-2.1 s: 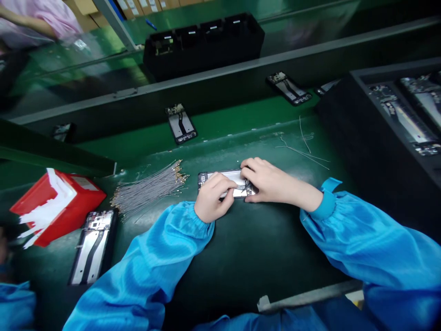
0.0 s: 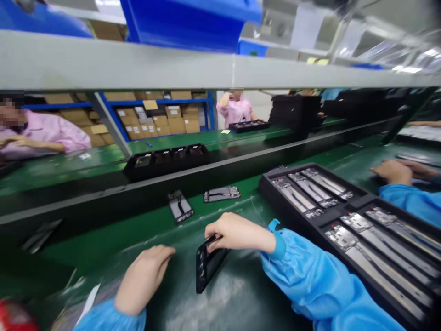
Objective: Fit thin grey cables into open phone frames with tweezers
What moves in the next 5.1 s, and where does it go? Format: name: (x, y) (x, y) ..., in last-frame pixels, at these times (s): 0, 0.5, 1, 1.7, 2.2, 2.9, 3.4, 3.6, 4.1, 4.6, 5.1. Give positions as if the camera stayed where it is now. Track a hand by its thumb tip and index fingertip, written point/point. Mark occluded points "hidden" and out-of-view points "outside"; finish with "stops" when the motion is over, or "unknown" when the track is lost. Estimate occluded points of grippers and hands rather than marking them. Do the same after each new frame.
open phone frame: (210, 262) (224, 250) (224, 248) (224, 248) (224, 248) (224, 248) (214, 254) (204, 259) stops
black tweezers: hidden (214, 239) (213, 242) (215, 246) (215, 246) (214, 252) (250, 236) (248, 249) (249, 254) (248, 255) (248, 266)
left hand: (167, 257)/(176, 255) (186, 270)/(196, 260) (196, 267)/(197, 270) (197, 267)/(196, 273) (197, 269)/(196, 275) (195, 268)/(193, 271) (207, 283)/(206, 288) (209, 285)/(207, 289) (216, 276)/(214, 280) stops
right hand: (207, 251)/(208, 243) (208, 241)/(208, 244) (206, 254)/(206, 250) (205, 254)/(204, 253) (206, 254)/(204, 254) (209, 254)/(207, 255) (243, 242)/(242, 241) (238, 256)/(235, 254) (237, 263)/(235, 261) (236, 265)/(234, 263) (236, 271)/(233, 270)

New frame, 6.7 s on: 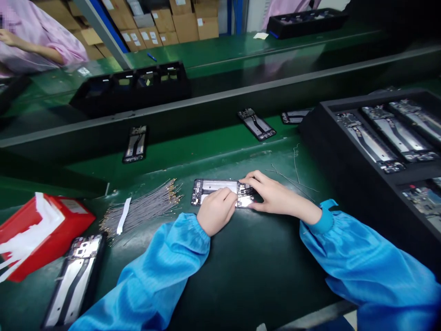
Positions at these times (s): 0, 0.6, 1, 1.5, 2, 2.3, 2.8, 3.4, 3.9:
left hand: (235, 201)/(235, 203) (237, 215)/(248, 209) (238, 216)/(247, 209) (228, 208)/(239, 207) (229, 207)/(240, 207) (228, 209)/(240, 207) (229, 210)/(239, 208) (223, 207)/(234, 209) (224, 209)/(235, 211)
right hand: (250, 203)/(239, 183) (253, 202)/(240, 183) (253, 203)/(241, 187) (252, 203)/(241, 186) (249, 203)/(240, 185) (249, 204)/(240, 185) (248, 204)/(240, 184) (240, 202)/(239, 183) (241, 202)/(238, 184)

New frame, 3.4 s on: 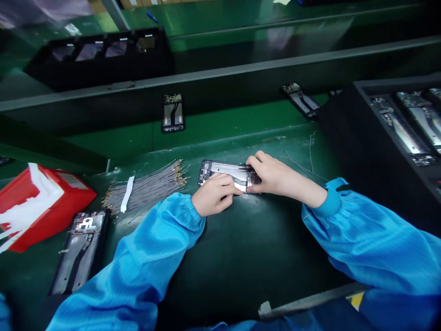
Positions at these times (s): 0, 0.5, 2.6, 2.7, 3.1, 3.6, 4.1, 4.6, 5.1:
open phone frame: (230, 177) (226, 175) hidden hidden (267, 91) (272, 81) stops
open phone frame: (302, 100) (302, 100) hidden hidden hidden hidden hidden (252, 144) (225, 165)
right hand: (248, 188)/(248, 169) (249, 188)/(247, 169) (298, 94)/(305, 88) (293, 94)/(300, 88) (279, 95)/(283, 90) unknown

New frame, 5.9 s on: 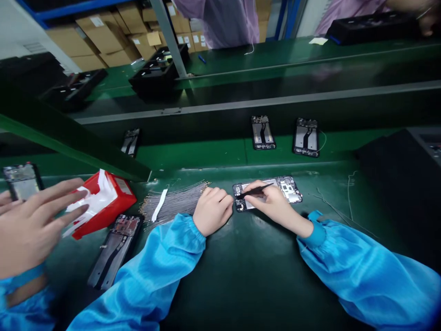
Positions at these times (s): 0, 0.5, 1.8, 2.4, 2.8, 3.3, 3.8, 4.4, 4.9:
open phone frame: (267, 194) (267, 194) (267, 194) (260, 193) (245, 193) stops
black tweezers: (255, 190) (255, 191) (252, 203) (304, 188) (300, 203) (301, 201) (301, 201) (302, 201) (296, 215)
right hand: (246, 196)/(243, 193) (247, 196)/(244, 194) (245, 204)/(238, 203) (296, 193)/(296, 195) (287, 206)/(283, 203) (284, 205)/(282, 202) (284, 205)/(282, 202) (285, 204)/(282, 202) (281, 214)/(277, 212)

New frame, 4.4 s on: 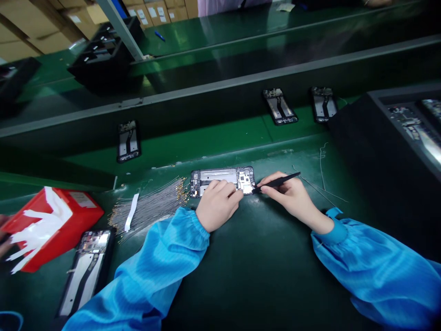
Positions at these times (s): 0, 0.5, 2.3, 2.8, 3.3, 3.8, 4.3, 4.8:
open phone frame: (223, 182) (223, 182) hidden (230, 208) stops
black tweezers: (278, 181) (273, 196) hidden (273, 204) hidden hidden hidden hidden
left hand: (239, 196)/(237, 198) (238, 196)/(237, 197) outside (245, 223)/(244, 223) (245, 214)/(249, 211) (246, 231)/(260, 224) (245, 231)/(259, 223) (246, 236)/(262, 230)
right hand: (262, 187)/(260, 185) (259, 198)/(255, 197) unknown

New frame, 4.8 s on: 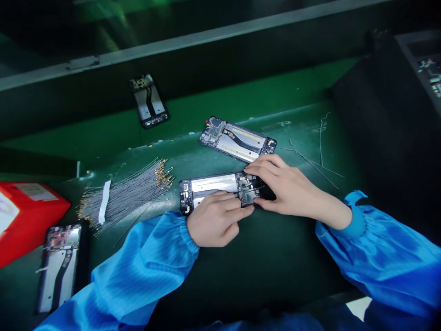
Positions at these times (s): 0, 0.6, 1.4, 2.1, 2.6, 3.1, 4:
left hand: (237, 218)/(254, 211) (237, 216)/(253, 206) (227, 214)/(242, 209) (229, 215)/(243, 206) (223, 212)/(236, 210) (226, 213)/(236, 214) (222, 207)/(230, 211)
right hand: (257, 197)/(245, 172) (256, 196)/(245, 173) (254, 197)/(246, 175) (252, 196)/(245, 175) (247, 198)/(246, 175) (244, 197)/(237, 176) (241, 200)/(237, 180)

